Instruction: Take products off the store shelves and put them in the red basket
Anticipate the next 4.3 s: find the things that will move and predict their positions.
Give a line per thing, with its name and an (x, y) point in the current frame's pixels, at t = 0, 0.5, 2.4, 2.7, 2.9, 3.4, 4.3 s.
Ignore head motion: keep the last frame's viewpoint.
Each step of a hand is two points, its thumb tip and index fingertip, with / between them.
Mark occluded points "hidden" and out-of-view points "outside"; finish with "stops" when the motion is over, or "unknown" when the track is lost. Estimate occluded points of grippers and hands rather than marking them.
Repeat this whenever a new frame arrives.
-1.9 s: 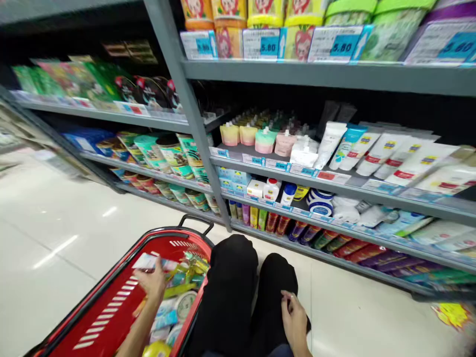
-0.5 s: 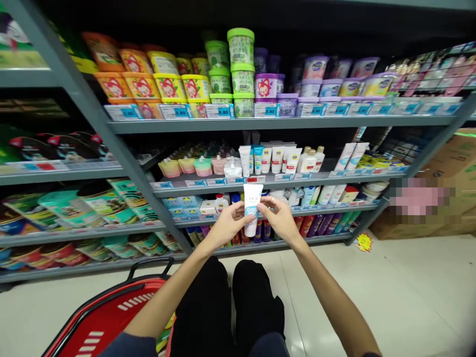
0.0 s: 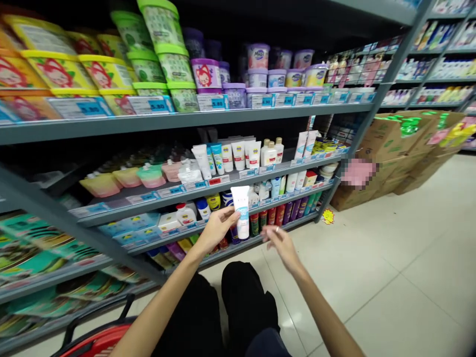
pale pink tube with blue label: (242, 212) (217, 227) (219, 229) (217, 228) (223, 232) (225, 235) (236, 210)
left hand: (245, 213)/(247, 209) (220, 229)/(221, 228) (217, 228)/(219, 228) (215, 229)/(220, 227) (220, 233)/(224, 228) (222, 238)/(224, 234) (234, 213)/(233, 209)
right hand: (268, 232)/(262, 233) (254, 307)/(257, 282) unknown

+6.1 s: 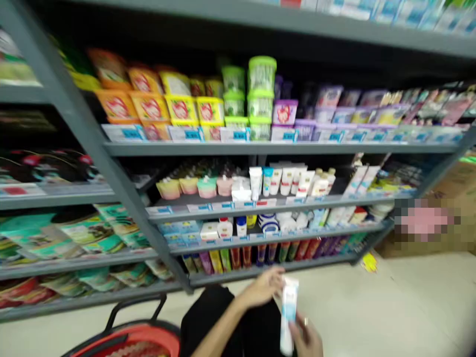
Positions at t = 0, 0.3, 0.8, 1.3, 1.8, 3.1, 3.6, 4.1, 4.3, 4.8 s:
pale pink tube with blue label: (289, 314) (312, 268) (363, 334) (340, 210) (361, 201) (363, 169) (357, 174) stops
left hand: (285, 279)/(285, 269) (281, 252)/(281, 256) (358, 294)/(350, 306) (340, 219)/(337, 217) (352, 216)/(355, 207) (355, 173)/(346, 168) (346, 179)/(342, 175) (345, 180)/(343, 176) stops
right hand: (287, 307)/(287, 296) (312, 272)/(311, 265) (360, 340)/(352, 333) (343, 221)/(340, 219) (359, 212)/(356, 205) (362, 161)/(360, 158) (354, 165)/(355, 164) (358, 165)/(354, 165) (360, 166)/(354, 163) (363, 168)/(359, 165)

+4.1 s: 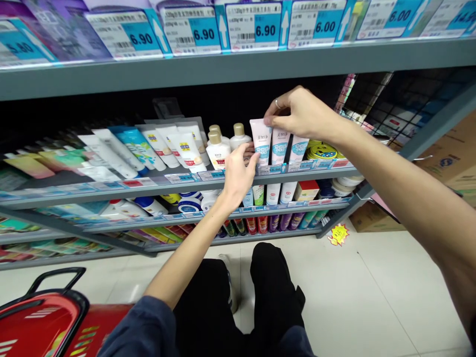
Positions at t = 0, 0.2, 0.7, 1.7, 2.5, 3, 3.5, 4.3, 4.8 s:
left hand: (259, 153)/(259, 146) (260, 153)/(259, 146) (265, 155)/(259, 151) (263, 157)/(259, 153) (263, 157)/(260, 151) (264, 158)/(262, 151) (234, 198)/(227, 180) unknown
right hand: (265, 124)/(264, 125) (268, 127)/(265, 122) (278, 131)/(278, 124) (280, 131)/(276, 125) (281, 129)/(285, 126) (282, 132)/(285, 126) (293, 183)/(287, 152) (236, 275)/(240, 260) (234, 268)/(242, 256)

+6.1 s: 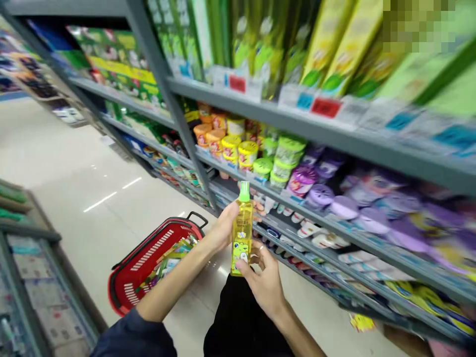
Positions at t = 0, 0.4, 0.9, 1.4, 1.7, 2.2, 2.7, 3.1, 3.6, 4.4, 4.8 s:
clear yellow spray bottle with green cap: (242, 233) outside hidden hidden outside outside (294, 53) (298, 62) (298, 71) (301, 63) (301, 63)

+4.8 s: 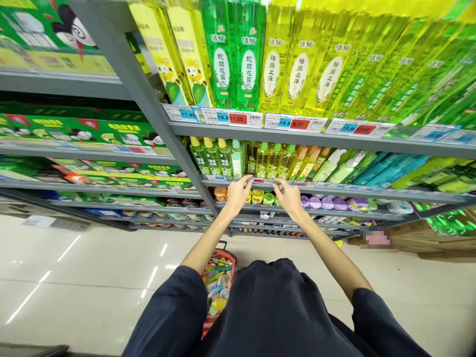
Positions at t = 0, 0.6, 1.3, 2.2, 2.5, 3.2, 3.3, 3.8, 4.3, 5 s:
opaque lime-yellow spray bottle: hidden hidden hidden hidden hidden (227, 278) (236, 278) (347, 272) outside (450, 236)
left hand: (252, 180)/(252, 176) (255, 180)/(257, 178) (227, 289)/(224, 292) (224, 271)/(225, 268) (214, 278)/(217, 274) (226, 276)/(230, 269) (230, 275)/(232, 263) (351, 301)/(326, 252) outside/(465, 235) (463, 232)/(440, 216)
right hand: (275, 185)/(274, 182) (274, 182)/(273, 181) (272, 285)/(273, 281) (272, 294)/(275, 279) (268, 295)/(273, 282) unknown

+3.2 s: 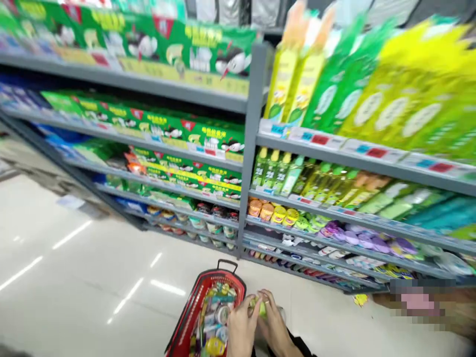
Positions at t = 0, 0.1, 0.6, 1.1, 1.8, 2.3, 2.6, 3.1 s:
opaque lime-yellow spray bottle: (260, 306) (274, 308) outside outside outside outside outside outside
left hand: (260, 303)/(261, 296) (271, 301)/(271, 287) outside/(426, 288) outside outside outside outside outside

